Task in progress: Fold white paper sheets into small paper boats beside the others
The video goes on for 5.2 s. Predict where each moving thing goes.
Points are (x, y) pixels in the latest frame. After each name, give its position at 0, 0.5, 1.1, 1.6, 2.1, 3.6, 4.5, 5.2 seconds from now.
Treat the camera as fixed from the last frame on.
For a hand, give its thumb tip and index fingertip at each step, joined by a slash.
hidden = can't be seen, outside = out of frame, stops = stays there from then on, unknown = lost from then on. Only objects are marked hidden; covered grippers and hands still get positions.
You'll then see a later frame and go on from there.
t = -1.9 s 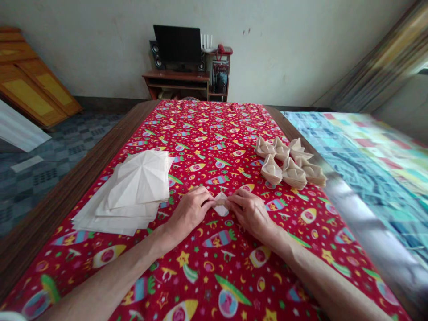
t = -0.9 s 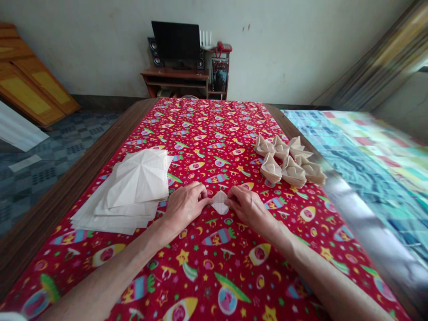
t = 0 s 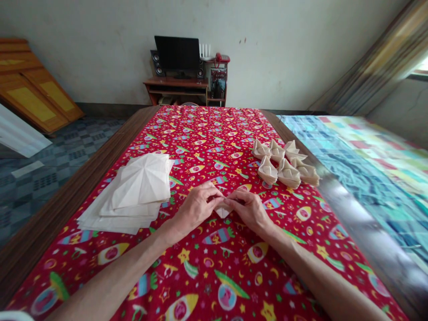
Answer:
folded paper boat: (223, 208) (222, 207) (223, 195) (221, 194) (228, 196) (220, 196) (219, 201) (223, 203)
left hand: (224, 199)/(225, 201) (223, 197)/(222, 202) (208, 185)/(208, 189) (202, 188)/(202, 192) (214, 207)/(230, 197) (209, 193)/(215, 192) (215, 194)/(217, 199) (217, 197)/(225, 188)
right hand: (226, 200)/(226, 204) (227, 199)/(226, 205) (237, 190)/(236, 195) (240, 189)/(240, 194) (240, 191)/(241, 196) (232, 199)/(233, 195) (225, 201)/(229, 204) (231, 198)/(231, 203)

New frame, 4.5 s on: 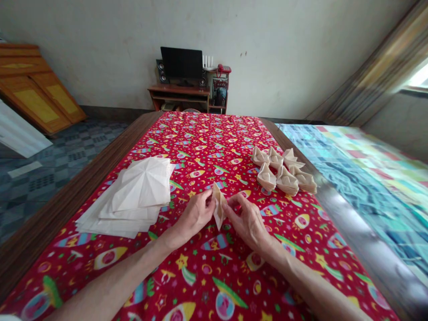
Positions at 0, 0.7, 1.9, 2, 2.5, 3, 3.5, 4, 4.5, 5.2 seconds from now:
folded paper boat: (219, 206) (223, 209) (224, 205) (224, 204) (234, 195) (276, 174) (272, 175) hidden hidden hidden
left hand: (215, 200)/(216, 204) (217, 202)/(224, 193) (220, 202)/(225, 195) (222, 201)/(225, 193) (220, 196)/(220, 185) (217, 201)/(223, 192) (217, 201)/(226, 197) (217, 201)/(226, 199) stops
right hand: (225, 206)/(229, 209) (230, 204)/(231, 209) (227, 206)/(223, 212) (228, 204)/(224, 209) (243, 193)/(238, 197) (279, 169)/(275, 173) (276, 169)/(273, 174) (272, 171)/(272, 178) (272, 173)/(271, 181) (267, 173)/(266, 179)

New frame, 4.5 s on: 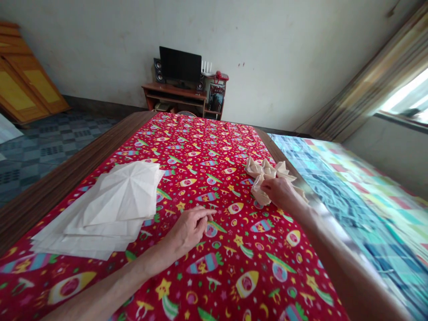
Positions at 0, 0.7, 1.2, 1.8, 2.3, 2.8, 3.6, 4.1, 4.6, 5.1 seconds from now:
creased white paper sheet: (125, 190) (125, 190) (131, 181) (130, 184) (129, 185) (128, 186) (199, 208) (201, 216) (207, 231) (206, 216)
left hand: (208, 215)/(218, 214) (208, 217)/(219, 215) (155, 209)/(159, 192) (143, 211)/(145, 195) (141, 210)/(143, 195) (131, 206)/(140, 203) (220, 242)/(222, 240) (182, 235)/(196, 216) (180, 241)/(196, 234) (185, 226)/(178, 238)
right hand: (265, 186)/(264, 193) (261, 186)/(260, 192) (229, 221)/(230, 226) (229, 222)/(229, 226) (229, 223)/(229, 226) (229, 223)/(228, 225) (227, 231)/(216, 226) (230, 231)/(218, 228) (236, 244)/(223, 239) (228, 230)/(222, 231)

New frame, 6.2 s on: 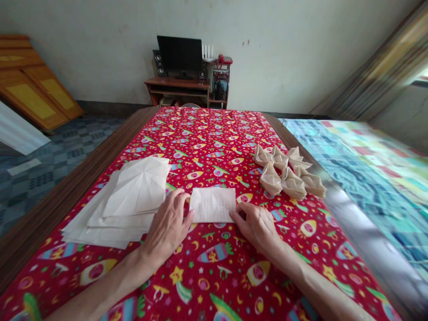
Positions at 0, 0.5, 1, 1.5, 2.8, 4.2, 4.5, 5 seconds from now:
left hand: (192, 208)/(192, 198) (213, 226)/(222, 209) (212, 222)/(221, 206) (214, 222)/(222, 206) (219, 237)/(228, 217) (223, 220)/(225, 197) (208, 215)/(209, 192) (199, 218)/(202, 197)
right hand: (233, 212)/(240, 218) (236, 210)/(238, 212) (238, 208)/(239, 213) (237, 208)/(238, 211) (236, 210)/(233, 200) (224, 228)/(222, 204) (233, 207)/(230, 191) (217, 225)/(209, 215)

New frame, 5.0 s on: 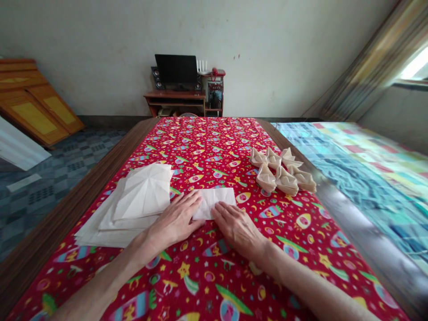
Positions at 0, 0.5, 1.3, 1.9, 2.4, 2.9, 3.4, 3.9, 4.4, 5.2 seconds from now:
creased white paper sheet: (214, 201) (215, 200) (223, 212) (224, 206) (224, 206) (227, 206) (226, 206) (224, 205) (223, 206) (227, 197)
left hand: (202, 218)/(204, 198) (198, 213)/(211, 198) (218, 231)/(222, 223) (211, 211)/(209, 215) (210, 208)/(214, 196) (220, 217)/(230, 209) (224, 227)/(234, 214) (223, 230)/(228, 212) (206, 231)/(214, 215) (202, 219)/(214, 208)
right hand: (219, 222)/(211, 214) (229, 212)/(220, 209) (244, 225)/(234, 227) (239, 211)/(244, 224) (237, 207)/(242, 216) (237, 207)/(242, 216) (238, 206)/(239, 208) (232, 247)/(227, 218) (244, 240)/(235, 219) (240, 203)/(244, 211)

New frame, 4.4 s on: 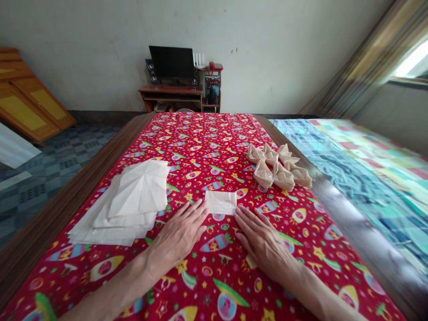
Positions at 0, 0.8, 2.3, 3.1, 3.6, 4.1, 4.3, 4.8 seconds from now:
creased white paper sheet: (221, 202) (224, 193) (216, 198) stops
left hand: (204, 227)/(211, 211) (199, 216)/(212, 204) (208, 211)/(206, 218) (208, 213)/(208, 218) (206, 209)/(206, 216) stops
right hand: (241, 235)/(233, 215) (237, 199)/(241, 207) (234, 222)/(226, 215) (228, 216)/(226, 215) (231, 216)/(228, 217) (231, 225)/(223, 215) stops

